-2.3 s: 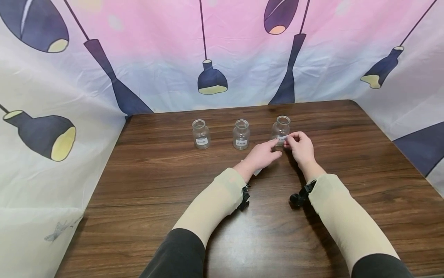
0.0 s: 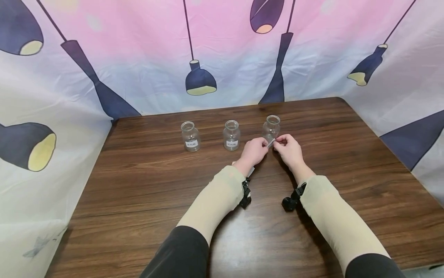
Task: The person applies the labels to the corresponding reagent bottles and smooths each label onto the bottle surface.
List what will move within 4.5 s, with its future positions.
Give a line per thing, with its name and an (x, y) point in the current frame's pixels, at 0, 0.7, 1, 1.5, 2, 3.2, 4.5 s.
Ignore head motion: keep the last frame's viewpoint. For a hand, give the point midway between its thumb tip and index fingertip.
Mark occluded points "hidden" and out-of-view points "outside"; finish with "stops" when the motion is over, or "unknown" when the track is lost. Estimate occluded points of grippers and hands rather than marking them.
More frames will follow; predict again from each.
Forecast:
left hand: (262, 147) (265, 145) (263, 142) (263, 139) (260, 138) (260, 128) (258, 130)
right hand: (270, 142) (271, 141) (272, 142) (272, 139) (271, 139) (270, 129) (271, 132)

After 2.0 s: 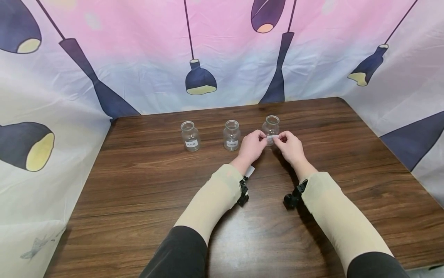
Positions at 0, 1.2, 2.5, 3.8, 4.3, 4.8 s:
left hand: (261, 138) (260, 128) stops
right hand: (271, 139) (271, 129) (272, 132) (272, 131) (272, 130) (276, 128)

